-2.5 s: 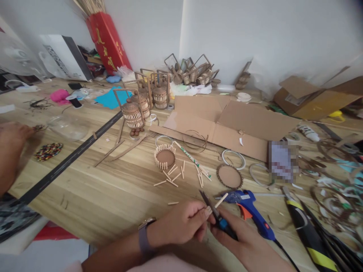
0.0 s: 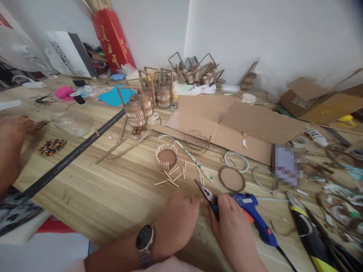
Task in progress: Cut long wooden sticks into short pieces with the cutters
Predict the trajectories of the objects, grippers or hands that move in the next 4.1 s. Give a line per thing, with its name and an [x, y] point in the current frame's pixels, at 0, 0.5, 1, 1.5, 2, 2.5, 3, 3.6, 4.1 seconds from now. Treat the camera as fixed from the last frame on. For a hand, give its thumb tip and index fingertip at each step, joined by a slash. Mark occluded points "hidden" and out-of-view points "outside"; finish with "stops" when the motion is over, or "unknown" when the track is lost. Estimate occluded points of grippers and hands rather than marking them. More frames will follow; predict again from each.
blue-handled cutting pliers: [212, 201] [230, 207] [219, 204] [211, 204] [228, 219] [220, 228] [221, 230] [224, 235] [226, 236]
short wooden stick piece: hidden [197, 189] [203, 206] [203, 204] [202, 202] [206, 213] [208, 215] [212, 221] [215, 223]
partly cut wooden stick: [204, 202] [215, 215] [203, 215] [205, 210] [206, 204] [209, 215] [210, 218] [215, 223] [218, 225]
left hand: [192, 207]/[195, 210] [203, 190]/[200, 207] [214, 207]/[208, 224] [211, 197]/[210, 211] [212, 202]/[207, 217] [218, 216]/[210, 230] [212, 222]/[203, 240] [214, 227]/[201, 241] [218, 230]/[206, 244]
right hand: [208, 201]/[211, 207] [217, 208]/[218, 214] [208, 207]/[208, 199] [199, 210]/[205, 198] [214, 218]/[215, 216] [214, 238]/[205, 232] [209, 237]/[206, 242] [210, 239]/[210, 246] [207, 234]/[219, 257]

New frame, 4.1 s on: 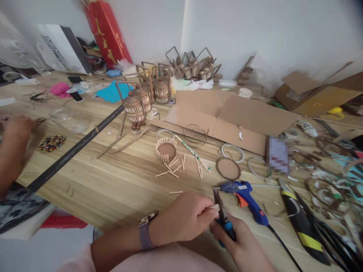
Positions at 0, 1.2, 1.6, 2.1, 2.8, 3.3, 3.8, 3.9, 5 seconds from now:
blue-handled cutting pliers: [223, 218] [223, 214] [231, 213] [251, 216] [219, 194] [196, 155] [219, 184] [221, 195] [220, 206]
short wooden stick piece: [213, 206] [209, 202] [218, 202] [244, 211] hidden hidden hidden hidden hidden
partly cut wooden stick: [216, 208] [215, 203] [223, 203] [248, 213] hidden hidden hidden hidden hidden
green-printed chopstick wrapper: [193, 152] [193, 152] [193, 152] [193, 152] [193, 152] [188, 145] [198, 167] [197, 173] [200, 185]
long wooden chopstick: hidden hidden hidden hidden hidden hidden [190, 163] [189, 169] [186, 177]
left hand: [216, 212]/[205, 224] [215, 207]/[204, 217] [223, 206]/[208, 213] [245, 214]/[231, 221] [176, 173]/[179, 170] [189, 187]/[190, 195] [188, 168]/[187, 178] [183, 159]/[183, 169] [169, 149]/[173, 157]
right hand: [206, 217]/[217, 236] [210, 216]/[206, 218] [218, 216]/[213, 216] [231, 212]/[238, 229] [216, 194]/[216, 199] [197, 160]/[200, 157] [211, 181]/[210, 187] [210, 190]/[208, 195] [209, 200]/[207, 204]

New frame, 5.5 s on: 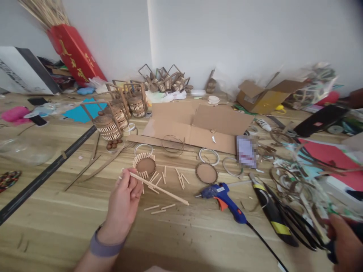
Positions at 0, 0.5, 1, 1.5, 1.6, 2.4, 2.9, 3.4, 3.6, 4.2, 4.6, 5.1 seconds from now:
blue-handled cutting pliers: [232, 207] [264, 200] [195, 222] [200, 205] [205, 195] [204, 193] [194, 199] [187, 208] [184, 207] [200, 208] [198, 220] [197, 221]
short wooden stick piece: hidden hidden hidden hidden hidden [184, 202] [176, 195] [176, 197] [175, 197] [174, 191] [185, 210] [185, 212]
long wooden chopstick: [158, 188] [182, 216] [180, 202] [191, 186] [195, 188] [192, 174] [175, 172] [172, 166] [171, 165] [178, 160] [199, 185] [201, 189]
long wooden chopstick: [158, 190] [180, 219] [172, 203] [177, 210] stops
left hand: [129, 167]/[136, 171] [161, 175]/[164, 185] [167, 183]/[171, 197] [167, 187]/[166, 200] [176, 188]/[169, 204] [191, 201]/[193, 217] [183, 190]/[188, 199] [179, 190]/[182, 200] [180, 192]/[183, 202] [178, 192]/[182, 202] [193, 217]/[192, 231] [190, 220]/[188, 237]

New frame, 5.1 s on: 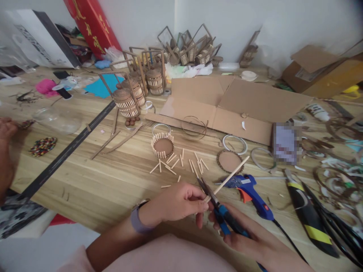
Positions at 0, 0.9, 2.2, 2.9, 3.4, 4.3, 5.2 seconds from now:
blue-handled cutting pliers: [218, 209] [222, 211] [220, 209] [229, 202] [220, 182] [221, 185] [218, 191]
long wooden chopstick: [228, 178] [233, 182] [233, 184] [210, 148] [227, 179] [231, 181] [212, 169]
left hand: [212, 207]/[208, 222] [209, 207]/[205, 218] [210, 202]/[202, 216] [195, 172]/[198, 181] [195, 180]/[198, 170] [201, 187]/[197, 198] [210, 186]/[207, 201]
right hand: [225, 235]/[206, 206] [220, 228]/[209, 213] [223, 233]/[208, 207] [223, 214]/[217, 207] [214, 181]/[214, 180] [212, 184]/[217, 189] [209, 192]/[206, 175]

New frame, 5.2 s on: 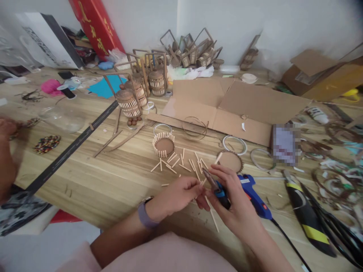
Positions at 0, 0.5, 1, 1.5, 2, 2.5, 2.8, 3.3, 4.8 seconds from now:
blue-handled cutting pliers: [218, 190] [209, 189] [228, 211] [218, 209] [218, 208] [220, 207] [219, 208] [219, 206] [218, 184]
short wooden stick piece: hidden hidden [202, 185] [207, 197] [208, 197] [208, 196] [209, 196] [209, 195] hidden
long wooden chopstick: [212, 168] [201, 162] [211, 170] [221, 185] [222, 185] [225, 184] [226, 185] [227, 184] [209, 186]
left hand: [209, 184]/[206, 199] [208, 178]/[208, 188] [208, 189]/[206, 199] [218, 203]/[212, 215] [215, 204]/[211, 216] [211, 203]/[211, 212] [212, 198]/[213, 215] [211, 196]/[214, 214] [201, 190]/[203, 193]
right hand: [209, 190]/[206, 174] [200, 191]/[204, 173] [228, 223]/[221, 218] [219, 226]/[208, 216] [215, 223]/[209, 218] [212, 216]/[208, 215] [217, 222]/[208, 213] [216, 222]/[207, 212] [214, 185]/[214, 183]

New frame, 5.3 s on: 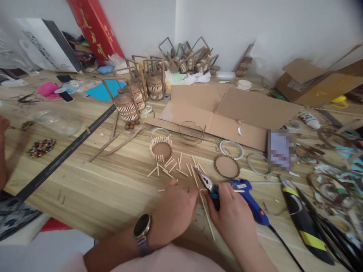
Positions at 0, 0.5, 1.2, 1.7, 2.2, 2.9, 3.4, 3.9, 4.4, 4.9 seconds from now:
blue-handled cutting pliers: [212, 190] [220, 202] [212, 197] [204, 194] [230, 220] [218, 214] stops
short wooden stick piece: hidden [198, 187] hidden hidden [198, 189] [204, 202] [205, 204] [204, 202] [204, 201] [203, 199]
long wooden chopstick: [221, 190] [205, 202] [201, 191] [200, 175] [204, 183] [214, 197] [214, 198] [215, 196] stops
left hand: [194, 194]/[195, 201] [203, 186]/[201, 201] [207, 194]/[205, 208] [209, 188]/[210, 196] [207, 193]/[205, 203] [218, 208]/[214, 223] [218, 210]/[213, 227] [212, 209]/[209, 221] [210, 204]/[210, 222] [208, 205]/[207, 216]
right hand: [206, 190]/[211, 193] [211, 200]/[207, 201] [205, 198]/[202, 181] [198, 197]/[200, 181] [229, 228]/[224, 229] [215, 223]/[205, 215] [211, 227]/[208, 225] [208, 222]/[204, 218] [211, 224]/[210, 225] [212, 224]/[210, 224]

